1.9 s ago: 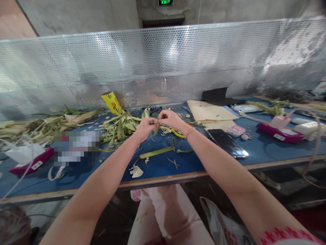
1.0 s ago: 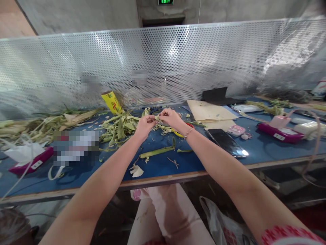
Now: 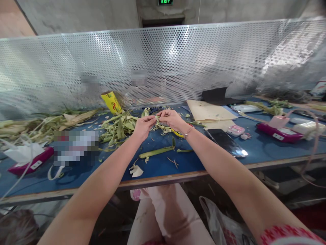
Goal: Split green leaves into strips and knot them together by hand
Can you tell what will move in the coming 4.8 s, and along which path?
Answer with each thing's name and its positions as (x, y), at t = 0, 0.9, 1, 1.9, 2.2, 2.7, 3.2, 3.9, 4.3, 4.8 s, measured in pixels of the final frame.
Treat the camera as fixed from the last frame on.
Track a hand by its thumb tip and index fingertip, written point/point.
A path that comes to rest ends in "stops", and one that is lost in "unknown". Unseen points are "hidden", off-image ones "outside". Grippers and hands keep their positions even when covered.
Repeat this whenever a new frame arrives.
knotted green leaf strip: (157, 118) (156, 117) (156, 116) (155, 116) (154, 117) (155, 116) (153, 116) (154, 112) stops
left hand: (159, 119)/(155, 117) (157, 117)/(154, 117) (156, 116)/(154, 117) (157, 117)/(151, 115) (155, 116)/(151, 113) (155, 115)/(153, 111) (155, 114)/(150, 112) (155, 115)/(152, 109) (157, 116)/(155, 110) (154, 112)/(152, 112)
right hand: (158, 119)/(163, 119) (157, 117)/(155, 113) (157, 119)/(154, 112) (155, 117)/(154, 113) (155, 117)/(152, 114) (157, 116)/(157, 115) (158, 120)/(155, 116) (154, 114)/(154, 106) (154, 113)/(155, 107) (154, 112)/(159, 111)

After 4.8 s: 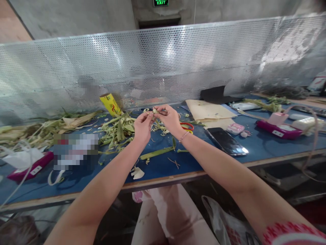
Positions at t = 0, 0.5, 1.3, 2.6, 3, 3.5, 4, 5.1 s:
right hand: (153, 113)/(158, 112) (153, 113)/(159, 115) (154, 114)/(153, 111) (155, 117)/(153, 115) (156, 117)/(154, 118) (154, 115)/(155, 117) (154, 115)/(155, 115) (155, 113)/(155, 111)

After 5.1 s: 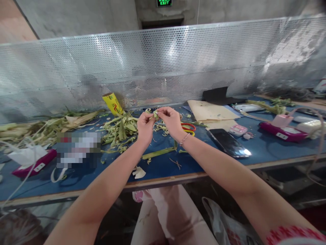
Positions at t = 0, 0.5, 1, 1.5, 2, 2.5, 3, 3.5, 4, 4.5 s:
right hand: (157, 113)/(157, 111) (157, 114)/(155, 112) (157, 113)/(157, 114) (158, 115)/(157, 116) (160, 116)/(159, 118) (158, 115)/(157, 116) (159, 114)/(161, 112) (160, 115)/(158, 114) stops

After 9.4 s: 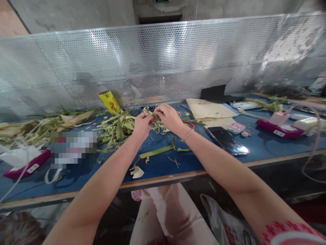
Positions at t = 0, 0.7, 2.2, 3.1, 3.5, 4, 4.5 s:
knotted green leaf strip: (154, 116) (155, 116) (152, 116) (152, 113) (152, 114) (147, 117) (149, 117)
left hand: (156, 116)/(150, 119) (157, 116)/(153, 117) (155, 116)/(150, 118) (155, 113)/(152, 116) (150, 108)/(150, 115) (142, 107)/(142, 115) (146, 108)/(145, 115)
right hand: (157, 111)/(155, 115) (157, 111)/(155, 115) (155, 117)/(154, 112) (154, 114)/(154, 111) (154, 114)/(154, 112) (149, 118)/(147, 116) (151, 117)/(148, 116)

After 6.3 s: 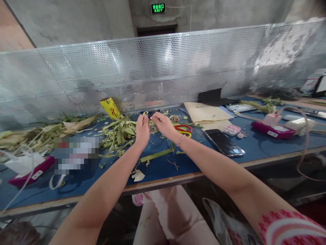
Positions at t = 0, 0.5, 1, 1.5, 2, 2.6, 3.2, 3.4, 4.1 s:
left hand: (149, 115)/(149, 121) (148, 114)/(147, 120) (152, 117)/(151, 122) (151, 116)/(151, 124) (151, 116)/(154, 123) (153, 121)/(152, 127) (150, 117)/(145, 124) (152, 120)/(148, 125) (156, 121)/(151, 125)
right hand: (152, 118)/(154, 123) (152, 119)/(151, 119) (154, 124)/(158, 127) (157, 117)/(160, 122) (156, 116)/(159, 121) (156, 117)/(159, 122) (155, 117)/(158, 122) (153, 121)/(158, 124) (155, 121)/(159, 125)

